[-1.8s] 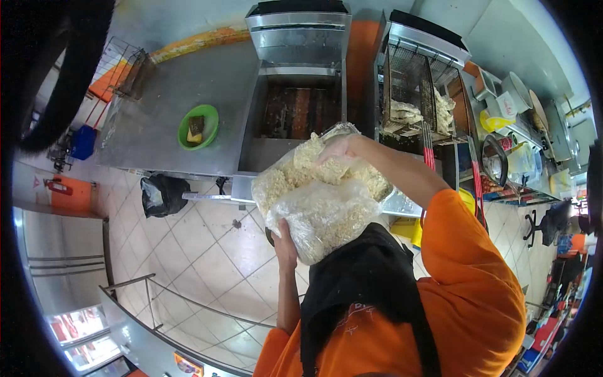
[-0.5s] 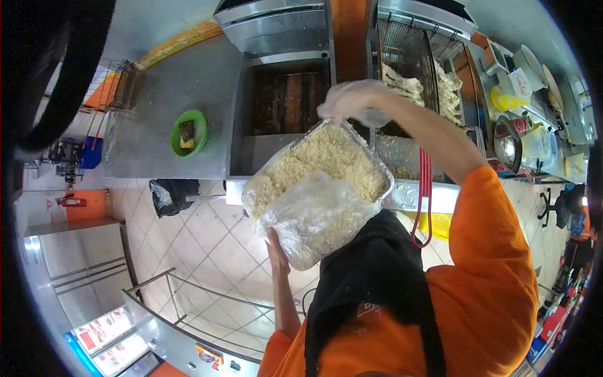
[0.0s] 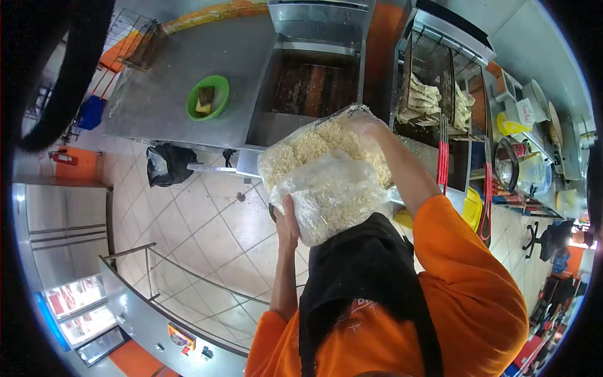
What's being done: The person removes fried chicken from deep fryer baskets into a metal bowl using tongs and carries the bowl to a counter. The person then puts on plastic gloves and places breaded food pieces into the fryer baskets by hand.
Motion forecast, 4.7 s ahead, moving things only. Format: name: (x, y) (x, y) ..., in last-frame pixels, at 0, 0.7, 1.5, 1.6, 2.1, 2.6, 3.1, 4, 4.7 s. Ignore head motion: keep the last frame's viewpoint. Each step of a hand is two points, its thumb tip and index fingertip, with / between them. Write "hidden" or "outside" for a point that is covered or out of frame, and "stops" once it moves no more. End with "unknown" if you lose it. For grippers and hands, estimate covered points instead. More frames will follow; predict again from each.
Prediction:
right hand: (352, 128)/(351, 124) (350, 140)/(348, 133) (347, 141)/(345, 118) (347, 144)/(340, 125) (343, 124)/(345, 123) (374, 151)/(364, 140) (379, 157)/(371, 146) (387, 158)/(389, 155) (354, 142)/(352, 128)

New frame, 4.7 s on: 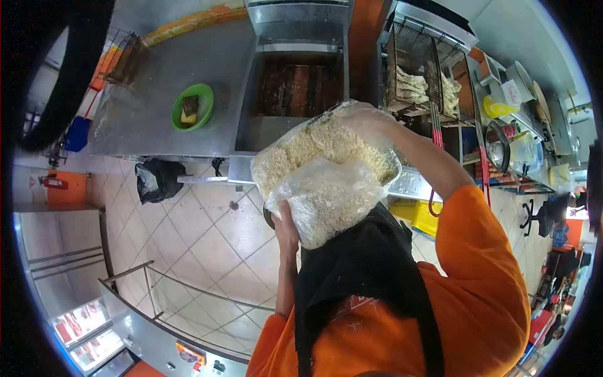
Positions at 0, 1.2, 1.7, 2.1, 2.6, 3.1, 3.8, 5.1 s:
breaded chicken fillet: (339, 132) (419, 45) (415, 57) (410, 68) (410, 68) (410, 68) hidden hidden
breaded chicken fillet: hidden hidden hidden hidden hidden (349, 129) (399, 77) (406, 62)
right hand: (346, 140)/(342, 125) (417, 44)/(416, 34) (383, 62)/(378, 68) (350, 144)/(350, 140) (360, 164)/(355, 145) (364, 125)/(360, 105) (417, 65)/(406, 46) (366, 153)/(362, 148)

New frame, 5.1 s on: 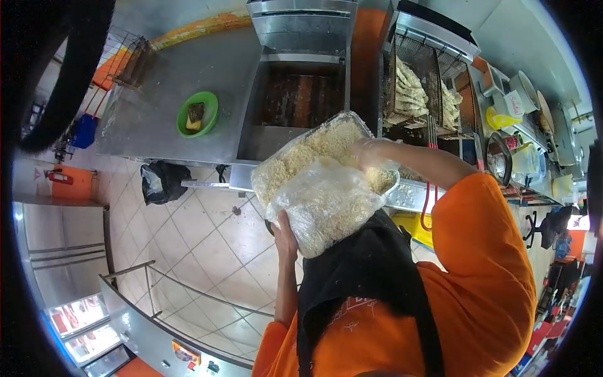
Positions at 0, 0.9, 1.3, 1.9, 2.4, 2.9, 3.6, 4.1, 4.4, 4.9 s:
metal tray of breadcrumbs with plastic wrap: (324, 183) (327, 181) (329, 180) (332, 181) (333, 180) (324, 180) (326, 181) (331, 182) (332, 183) (338, 181)
breaded chicken fillet: hidden (415, 97) (450, 87) stops
left hand: (280, 212)/(278, 216) (279, 214)/(284, 209) (278, 213)/(284, 207) (281, 212)/(291, 206) (282, 214)/(295, 205) (275, 215)/(289, 208) (279, 214)/(290, 207) (282, 214)/(290, 206) (284, 211)/(295, 204) (292, 210)/(302, 201)
right hand: (364, 165)/(361, 159) (440, 88)/(435, 79) (471, 55)/(465, 45) (393, 208)/(378, 214) (411, 185)/(403, 188) (398, 157)/(403, 151) (331, 133)/(332, 115) (406, 207)/(410, 192) (388, 206)/(398, 186) (417, 173)/(409, 170)

